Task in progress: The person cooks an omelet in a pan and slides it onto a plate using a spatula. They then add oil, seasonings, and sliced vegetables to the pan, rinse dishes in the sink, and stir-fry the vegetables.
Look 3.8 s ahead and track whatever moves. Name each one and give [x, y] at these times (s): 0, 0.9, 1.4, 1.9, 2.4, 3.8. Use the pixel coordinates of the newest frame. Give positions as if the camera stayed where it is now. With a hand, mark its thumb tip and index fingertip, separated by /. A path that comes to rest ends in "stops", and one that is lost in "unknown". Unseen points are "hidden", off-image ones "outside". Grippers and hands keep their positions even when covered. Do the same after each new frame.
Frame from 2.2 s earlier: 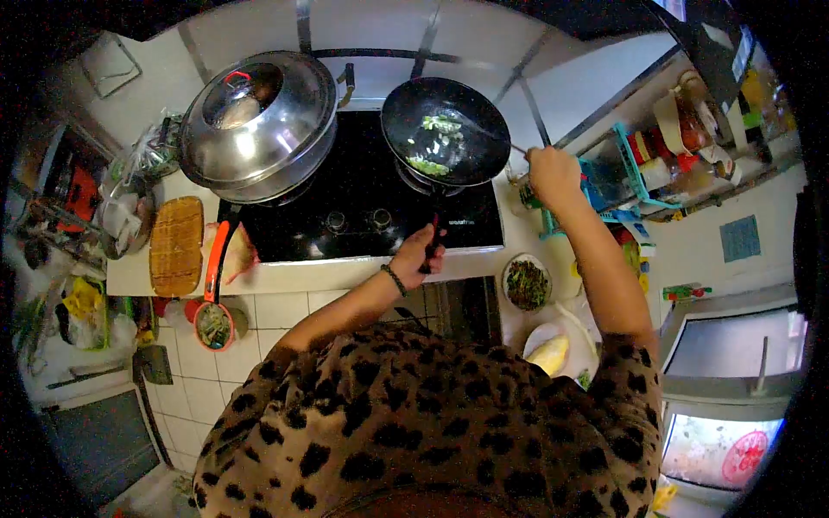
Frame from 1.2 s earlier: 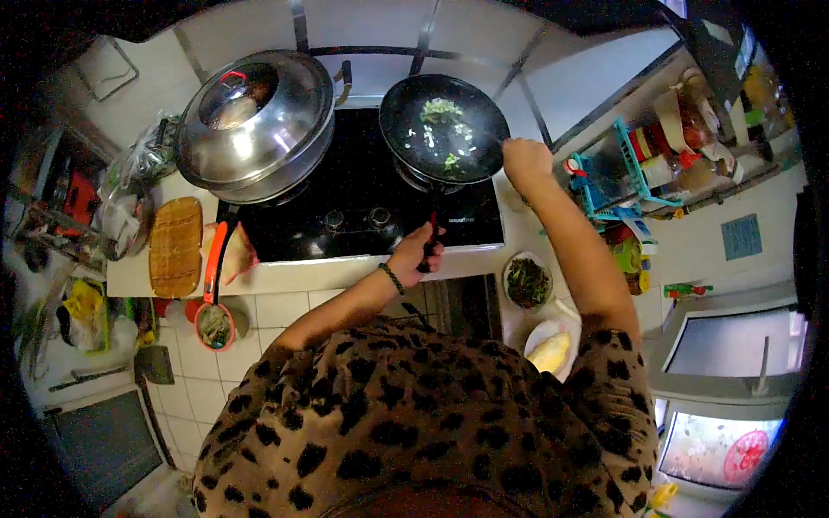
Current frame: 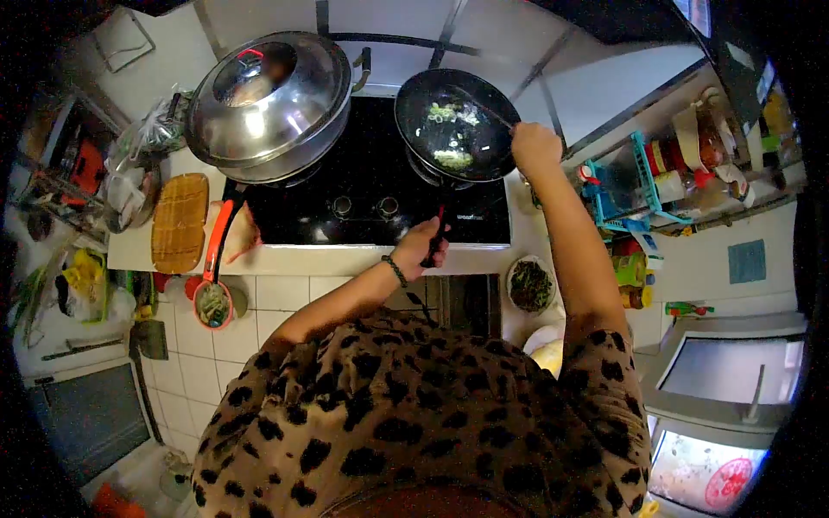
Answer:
metal spatula: [484, 110] [501, 146] [503, 163] [508, 162] [509, 113] [487, 134]
left hand: [436, 216]/[445, 230] [425, 218]/[433, 230] [385, 211]/[386, 201] [395, 212]/[388, 199] [437, 214]/[454, 223] [448, 217]/[457, 231]
right hand: [524, 136]/[526, 137] [549, 166]/[550, 167] [564, 179]/[565, 180] [565, 178]/[567, 179] [556, 137]/[557, 140] [521, 156]/[523, 158]

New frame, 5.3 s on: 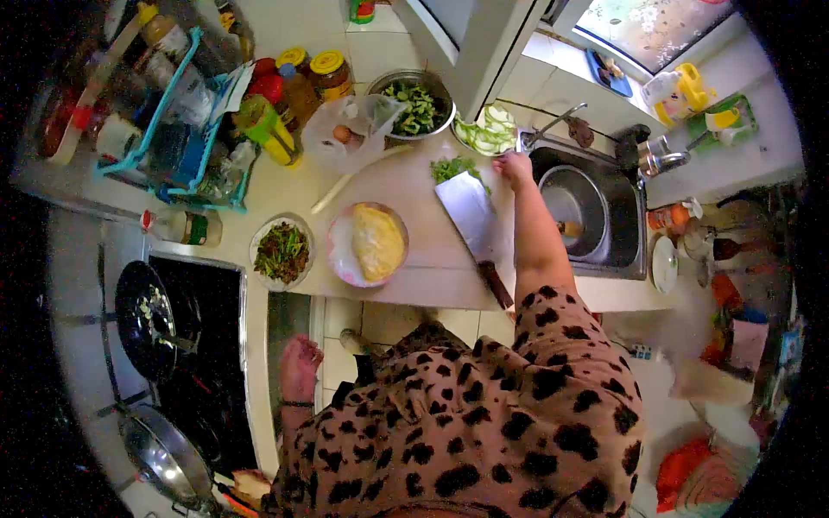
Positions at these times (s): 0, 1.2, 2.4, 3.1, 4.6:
metal spatula: [181, 344] [181, 344] [150, 292] [144, 313] [121, 328]
white dish with pink pattern: [486, 131] [422, 209] [111, 332] [113, 369] [105, 336]
sliced pale green vegetables: [486, 129] [416, 208] [156, 327] stops
left hand: [295, 341]/[303, 336] [347, 304]/[357, 278] [118, 344]/[107, 338] [120, 389]/[114, 385] [114, 363]/[105, 352]
right hand: [504, 154]/[499, 153] [461, 216]/[458, 190] [174, 292]/[159, 285] [144, 301]/[142, 305] [124, 325]/[128, 319]

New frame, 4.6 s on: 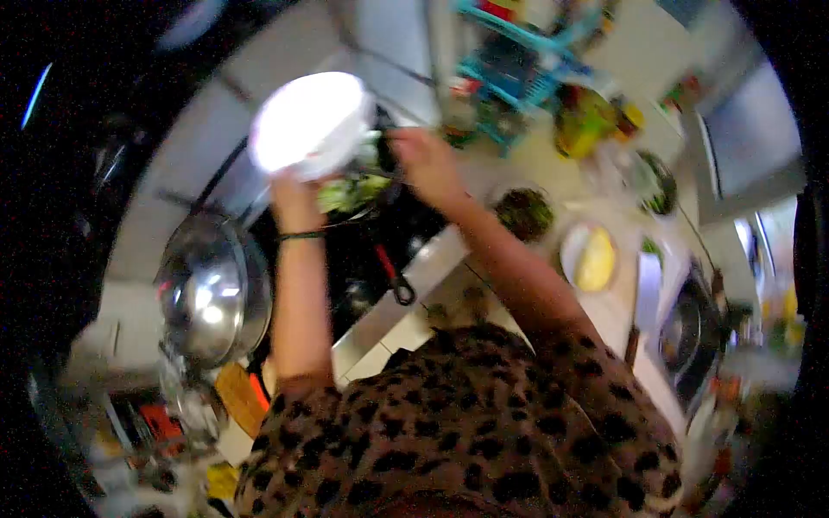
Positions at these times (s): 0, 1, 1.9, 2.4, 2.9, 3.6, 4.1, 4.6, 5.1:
metal spatula: [376, 137] [413, 182] stops
white dish with pink pattern: [312, 126] [679, 279] [707, 338] [706, 339] [706, 341] [689, 329] [690, 327] [694, 319] [705, 336]
white plate with green pattern: hidden [698, 421] [698, 421] [698, 421] [698, 420] [700, 336] [706, 344] [698, 325] [673, 356]
chrome faucet handle: hidden [755, 320] [740, 348] [737, 347] stops
left hand: [295, 159]/[289, 140] [561, 307]/[562, 289] [711, 317]/[710, 325] [708, 325]/[709, 325] [707, 329]/[713, 320] [691, 318]/[687, 310] [692, 317]/[688, 308] [694, 309]/[690, 307] [708, 317]/[702, 318]
right hand: [397, 139]/[392, 138] [688, 302]/[684, 299] [736, 342]/[729, 345] [736, 343]/[727, 344] [689, 437]/[683, 439] [702, 358]/[702, 354] [717, 356]/[718, 353] [707, 344]/[708, 343] [696, 347]/[694, 342]

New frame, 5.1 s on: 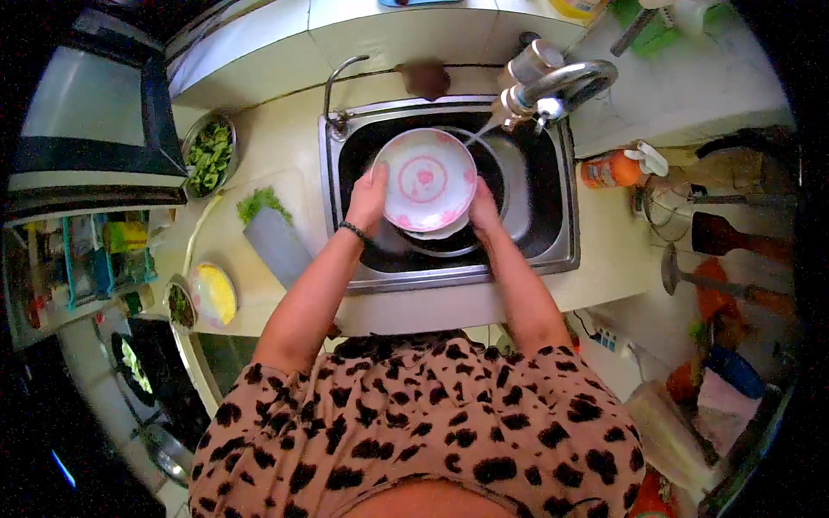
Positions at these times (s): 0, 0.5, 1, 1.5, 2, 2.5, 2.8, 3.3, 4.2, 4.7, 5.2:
white dish with pink pattern: [424, 179] [425, 179] [420, 186] [425, 196] [332, 250] [254, 379] [242, 340] hidden hidden hidden hidden
white plate with green pattern: [434, 225] [415, 142] [439, 199] [452, 193] [368, 273] [280, 392] [259, 345] hidden hidden hidden hidden
chrome faucet handle: [548, 110] [544, 103] [528, 118] [528, 118] [528, 118] hidden hidden hidden hidden hidden hidden
left hand: [381, 165]/[390, 166] [405, 167]/[414, 148] [397, 214]/[411, 199] [373, 222]/[378, 185] [296, 243]/[284, 226] [229, 389]/[228, 381] [245, 394]/[243, 390] [302, 421]/[299, 419] [300, 417]/[302, 415] [285, 414]/[286, 411] [157, 405]/[159, 395]
right hand: [465, 181]/[461, 174] [534, 125]/[540, 101] [427, 202]/[438, 156] [448, 187]/[444, 162] [336, 212]/[336, 201] [260, 357]/[255, 341] [245, 340]/[244, 325] [253, 268]/[259, 259] [278, 273]/[282, 269] [247, 309]/[249, 307] [136, 370]/[124, 374]

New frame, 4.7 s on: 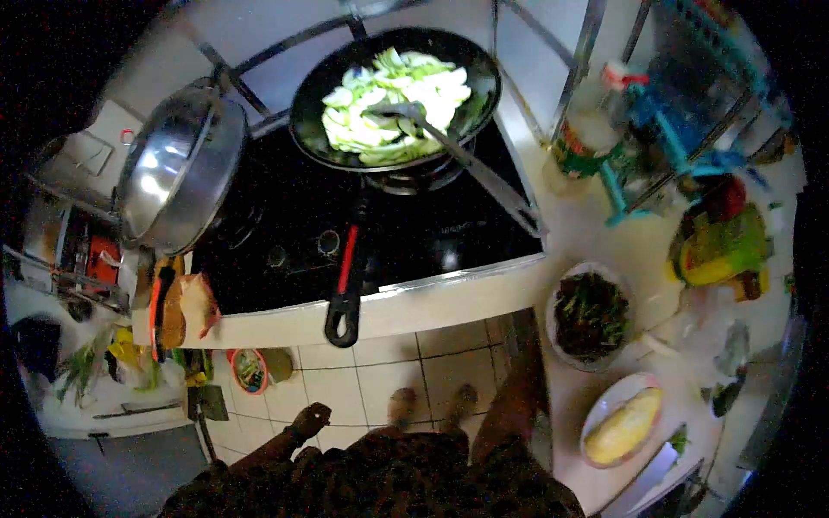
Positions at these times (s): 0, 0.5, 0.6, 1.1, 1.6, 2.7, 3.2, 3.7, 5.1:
black wok with red and black handle: [395, 101] [380, 98] [391, 96] [386, 90] [384, 93] [374, 90] [375, 90] [370, 87] [360, 84]
metal spatula: [466, 162] [461, 139] [463, 128] [530, 105] [498, 138] [481, 111] [476, 145] [456, 56] [479, 110]
left hand: [327, 414]/[329, 411] [317, 274]/[353, 278] [344, 260]/[367, 266] [304, 253]/[303, 250] [297, 245]/[309, 242] stops
right hand: [508, 375]/[508, 373] [477, 235]/[460, 162] [492, 212]/[468, 157] [569, 43]/[551, 37] [494, 88]/[472, 77] [448, 81]/[448, 86] [472, 70]/[414, 71] outside/[433, 0] [469, 75]/[471, 90]

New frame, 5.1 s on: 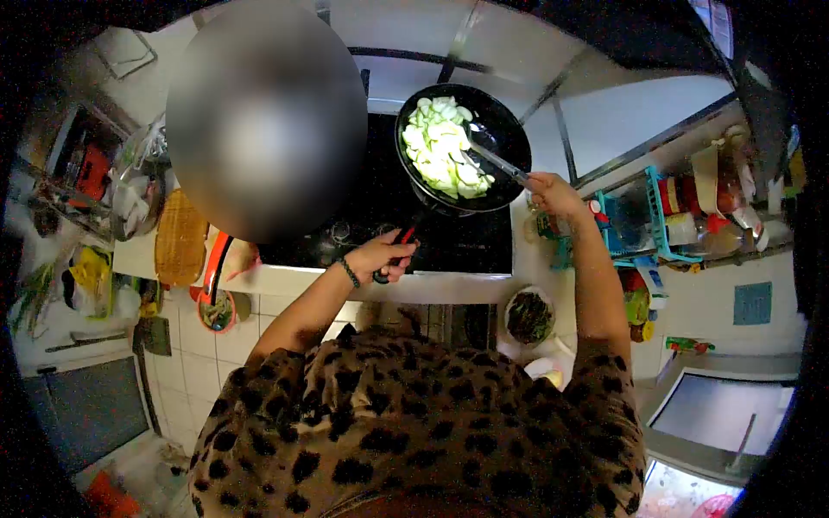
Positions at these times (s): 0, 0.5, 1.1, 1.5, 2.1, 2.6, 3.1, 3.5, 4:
metal spatula: [499, 162] [511, 207] [527, 154] [494, 115] [522, 193] [507, 150] [513, 208] [489, 186] [506, 185]
left hand: [414, 248]/[411, 247] [414, 247]/[410, 245] [414, 247]/[413, 245] [414, 248]/[413, 245] [416, 249]/[418, 246] [422, 244]/[426, 245] [425, 245]/[428, 244] [376, 222]/[378, 232] [389, 237]/[389, 228]
right hand: [529, 184]/[524, 188] [571, 238]/[552, 221] [583, 180]/[566, 161] [540, 127]/[535, 125] [588, 215]/[575, 205] [545, 180]/[534, 163] [568, 244]/[555, 227] [527, 220]/[523, 208] [555, 227]/[552, 218]

